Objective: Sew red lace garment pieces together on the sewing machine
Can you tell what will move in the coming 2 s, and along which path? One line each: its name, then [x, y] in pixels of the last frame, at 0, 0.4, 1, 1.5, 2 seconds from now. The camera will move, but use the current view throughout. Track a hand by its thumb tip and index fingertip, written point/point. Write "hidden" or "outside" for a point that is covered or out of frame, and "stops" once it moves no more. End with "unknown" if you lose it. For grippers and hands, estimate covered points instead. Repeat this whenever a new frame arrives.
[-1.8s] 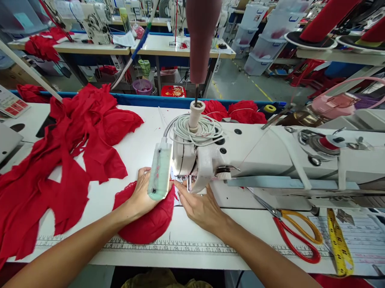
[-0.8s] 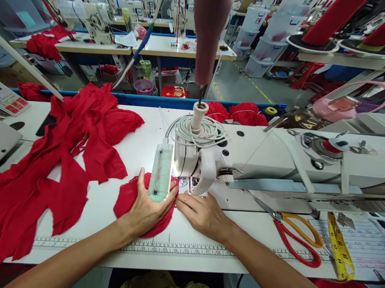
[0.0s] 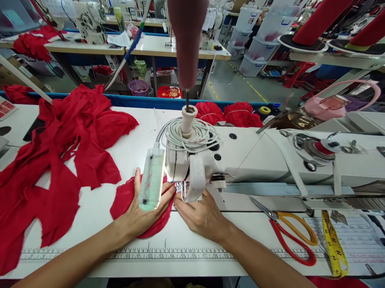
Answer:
right hand: [180, 202]/[176, 203] [202, 195]/[198, 203] [223, 187]/[214, 180] [190, 202]/[194, 204] [183, 194]/[187, 204]

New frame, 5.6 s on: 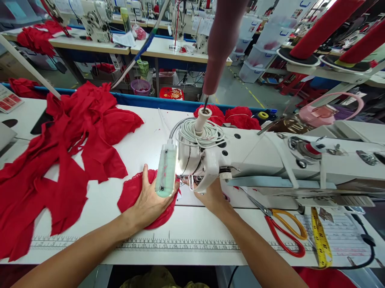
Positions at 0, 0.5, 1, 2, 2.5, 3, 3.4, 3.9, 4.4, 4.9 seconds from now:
red lace garment piece: hidden [146, 200] [145, 199] [145, 200] [146, 200] [145, 199] [147, 194] [150, 175] [145, 174] [145, 173]
right hand: [193, 182]/[191, 183] [202, 183]/[196, 185] [202, 187]/[197, 191] [206, 182]/[197, 188] [206, 184]/[199, 192] [202, 187]/[197, 194] [196, 187]/[195, 193] [190, 193]/[187, 192] [193, 193]/[176, 186] [194, 194]/[177, 184]

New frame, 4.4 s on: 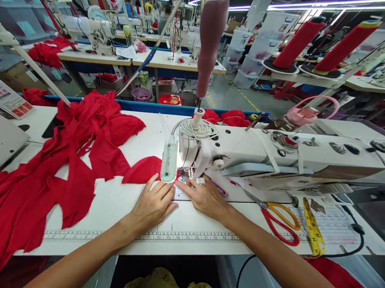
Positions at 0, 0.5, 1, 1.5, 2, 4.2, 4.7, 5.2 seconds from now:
red lace garment piece: [149, 170] [149, 170] [149, 171] [147, 170] [147, 170] hidden [151, 175] [150, 179]
left hand: [177, 198]/[176, 188] [175, 197]/[175, 192] [175, 195]/[177, 190] [175, 190]/[178, 184] [174, 189]/[182, 181] unknown

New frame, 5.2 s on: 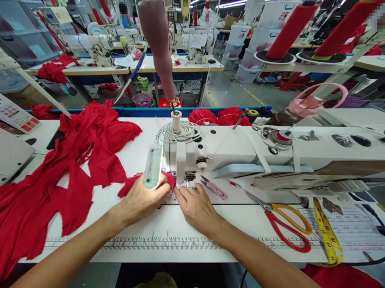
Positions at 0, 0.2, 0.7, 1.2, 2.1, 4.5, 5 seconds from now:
left hand: [162, 187]/[164, 194] [162, 191]/[169, 193] [162, 189]/[173, 185] stops

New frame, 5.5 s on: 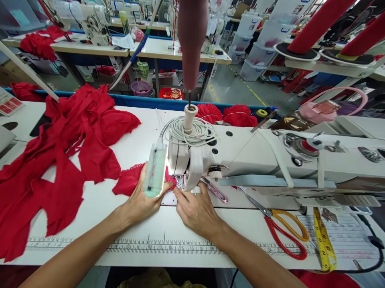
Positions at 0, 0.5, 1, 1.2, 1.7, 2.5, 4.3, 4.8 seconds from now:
right hand: [180, 199]/[173, 187] [181, 199]/[172, 186] [180, 199]/[172, 187] [182, 198]/[175, 191] [188, 191]/[181, 195] [185, 195]/[177, 194] [188, 191]/[181, 193] [187, 192]/[180, 192]

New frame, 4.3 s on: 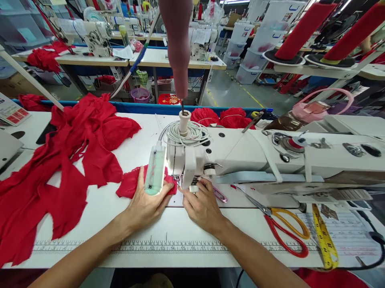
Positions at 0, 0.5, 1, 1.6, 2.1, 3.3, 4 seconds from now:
red lace garment piece: [141, 182] [141, 186] [155, 177] [142, 180] [130, 180] [146, 186] [146, 186]
left hand: [168, 192]/[174, 186] [163, 174]/[157, 172] [158, 170]/[160, 171] [164, 194]/[167, 195] [162, 198]/[164, 199] unknown
right hand: [188, 192]/[181, 194] [187, 192]/[181, 193] [188, 190]/[182, 193] [241, 183]/[236, 179] [212, 190]/[206, 188] [184, 199]/[188, 203] outside

